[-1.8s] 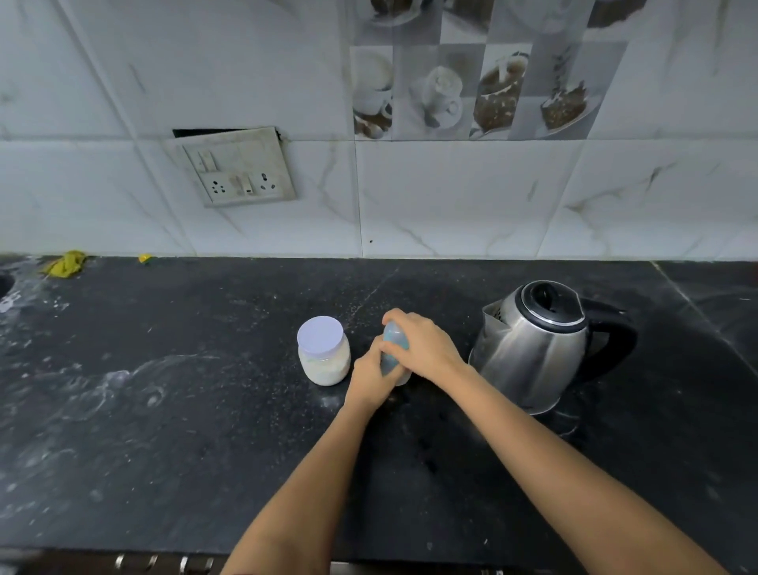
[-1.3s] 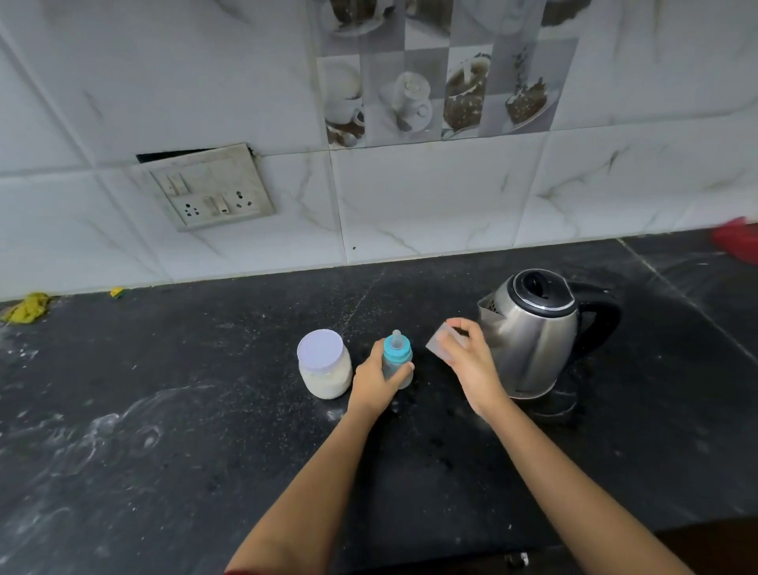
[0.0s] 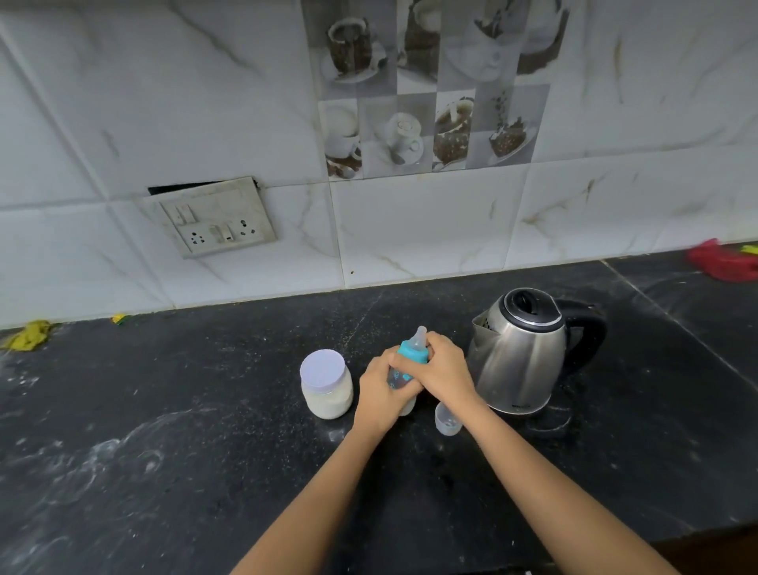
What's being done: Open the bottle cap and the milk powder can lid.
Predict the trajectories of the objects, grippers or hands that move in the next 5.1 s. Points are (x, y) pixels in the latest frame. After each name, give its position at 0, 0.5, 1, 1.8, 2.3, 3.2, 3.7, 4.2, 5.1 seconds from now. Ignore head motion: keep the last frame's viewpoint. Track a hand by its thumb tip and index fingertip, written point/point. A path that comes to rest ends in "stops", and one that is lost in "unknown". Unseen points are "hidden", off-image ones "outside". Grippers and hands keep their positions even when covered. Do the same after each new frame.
teal bottle ring with nipple: (415, 349) (395, 338) (409, 348) (463, 372) (452, 400) (444, 405) stops
lavender jar lid: (322, 369) (322, 369) (322, 369) (322, 369) (322, 369) (322, 369) (317, 368) (315, 378) (307, 356)
left hand: (424, 375)/(410, 350) (407, 376)/(416, 361) (418, 385)/(417, 364) (413, 397)/(398, 368) (409, 403)/(377, 372) (350, 400)/(292, 377) (345, 401)/(315, 362) (336, 414)/(324, 368) (338, 415)/(324, 366)
right hand: (390, 357)/(413, 350) (408, 352)/(398, 318) (413, 360)/(405, 328) (442, 392)/(454, 356) (445, 419)/(437, 383) (342, 368)/(343, 336) (299, 386)/(316, 345) (314, 400)/(297, 375) (326, 371)/(289, 352)

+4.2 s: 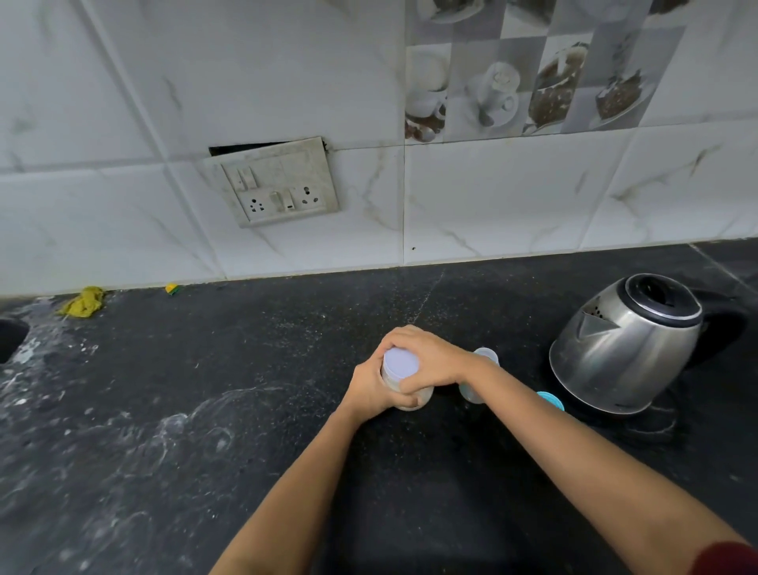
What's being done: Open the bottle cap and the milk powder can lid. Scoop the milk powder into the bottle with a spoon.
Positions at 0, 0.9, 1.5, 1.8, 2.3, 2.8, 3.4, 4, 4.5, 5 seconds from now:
milk powder jar: (409, 391) (408, 379) (408, 373) (407, 374) (406, 373) (400, 375) (408, 375) (409, 372) (408, 373) (403, 376)
lavender jar lid: (400, 364) (396, 341) (433, 341) (435, 348) stops
small mint green scoop: hidden hidden (410, 362) (410, 362) hidden hidden hidden (411, 353) (426, 345) (505, 340)
left hand: (419, 404)/(401, 352) (421, 404)/(402, 350) (422, 404)/(404, 350) (423, 403)/(403, 349) (425, 404)/(400, 349) (429, 401)/(399, 348) (435, 398)/(397, 352) (432, 402)/(412, 353) (440, 395)/(385, 342) (502, 393)/(457, 340)
right hand: (400, 388)/(379, 360) (414, 358)/(374, 335) (440, 363)/(438, 336) (439, 341)/(431, 326) (420, 347)/(414, 339) (410, 353)/(408, 346) (398, 345)/(401, 355) (436, 349)/(432, 352) (454, 346)/(452, 345) (534, 341)/(530, 339)

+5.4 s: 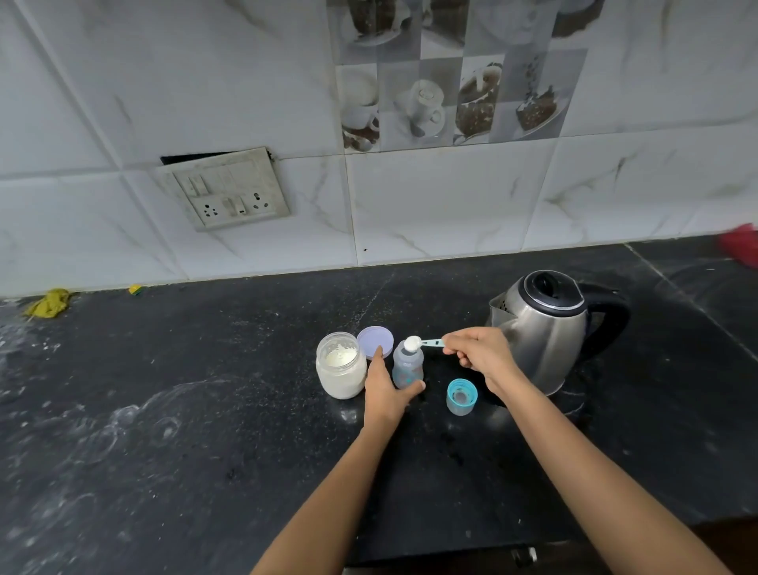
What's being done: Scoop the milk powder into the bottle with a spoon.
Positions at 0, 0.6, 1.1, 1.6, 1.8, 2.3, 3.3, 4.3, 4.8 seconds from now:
small mint green scoop: (423, 344) (431, 348) (426, 350) (421, 354) (422, 356) (424, 355) (411, 310) (343, 352) (343, 352)
left hand: (425, 386)/(381, 350) (420, 379)/(413, 349) (417, 381)/(414, 349) (419, 382)/(416, 349) (422, 385)/(415, 351) (421, 380)/(418, 351) (401, 358)/(376, 332) (355, 377)/(322, 343) (411, 357)/(373, 317)
right hand: (447, 343)/(444, 342) (449, 339)/(447, 348) (442, 336)/(440, 345) (448, 372)/(440, 367) (451, 365)/(442, 369) (445, 359)/(435, 354) (437, 314)/(436, 312) (342, 339)/(335, 331) (524, 283)/(527, 271)

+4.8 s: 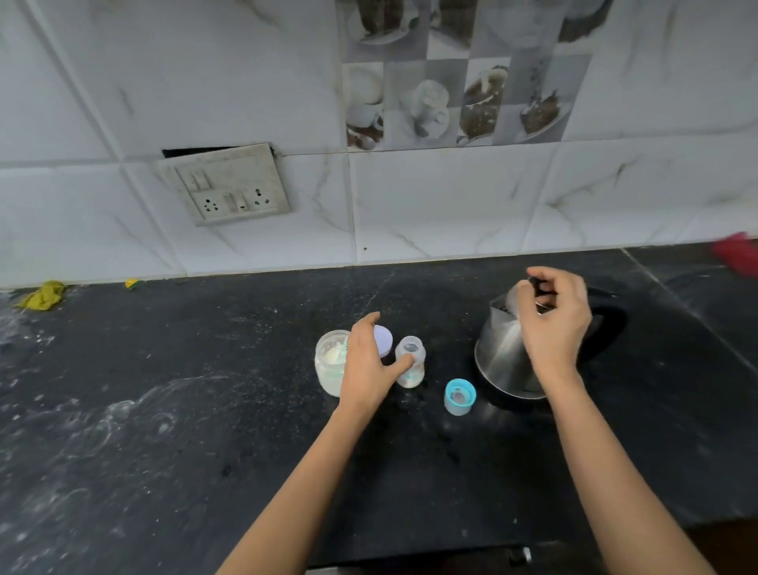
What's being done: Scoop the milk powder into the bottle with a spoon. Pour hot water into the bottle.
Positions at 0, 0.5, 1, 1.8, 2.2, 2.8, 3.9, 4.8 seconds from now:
steel electric kettle: (527, 338) (527, 338) (537, 340) (509, 333) (500, 326) (499, 326) (497, 326) (499, 320)
left hand: (412, 356)/(375, 315) (422, 369)/(398, 338) (430, 366)/(411, 346) stops
right hand: (527, 284)/(530, 272) (605, 302)/(616, 292) (581, 312)/(590, 317) (498, 300)/(513, 291) (483, 295)/(498, 285) (471, 296)/(489, 285) (460, 293)/(484, 281) (459, 289)/(484, 275)

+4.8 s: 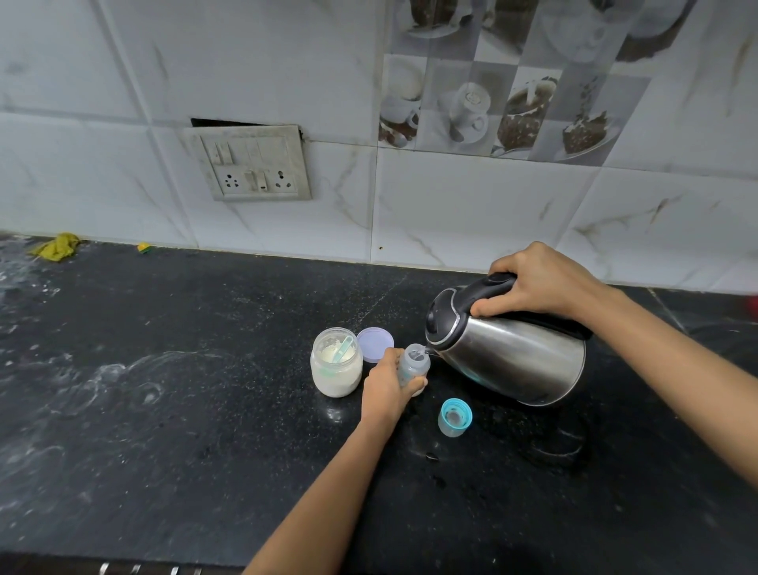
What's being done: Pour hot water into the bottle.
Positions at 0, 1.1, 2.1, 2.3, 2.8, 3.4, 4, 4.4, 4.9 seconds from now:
steel electric kettle: (508, 345) (518, 336) (513, 339) (510, 340) (508, 342) (506, 340) (506, 346) (507, 356) (533, 356)
right hand: (470, 306)/(499, 294) (480, 297)/(508, 284) (471, 303)/(502, 288) (469, 304)/(502, 290) (467, 307)/(501, 292) (465, 306)/(500, 292) (469, 309)/(502, 295) (487, 320)/(511, 312) (564, 328)/(582, 323)

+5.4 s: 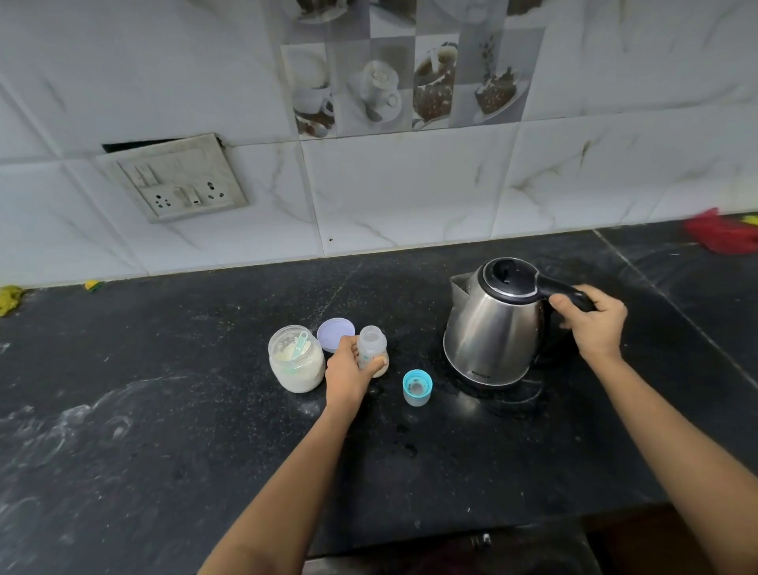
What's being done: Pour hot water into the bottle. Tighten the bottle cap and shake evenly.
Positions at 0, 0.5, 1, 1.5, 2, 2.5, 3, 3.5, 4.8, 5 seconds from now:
teal bottle ring with nipple: (417, 383) (417, 383) (418, 384) (415, 384) (412, 315) (372, 336) stops
left hand: (383, 362)/(363, 346) (383, 361)/(364, 347) (388, 371)/(367, 344) (416, 414)/(403, 386) (386, 388)/(356, 361) (381, 360)/(369, 335) (374, 360)/(364, 338) (376, 362)/(363, 337) (381, 365)/(373, 341) (382, 369)/(376, 340)
right hand: (548, 299)/(556, 295) (527, 317)/(550, 300) (412, 401)/(408, 367) (405, 404)/(404, 370) (406, 324)/(410, 312) (377, 353)/(364, 325) (365, 360)/(388, 332) (389, 346)/(391, 314) (358, 348)/(374, 327) (363, 357)/(373, 337)

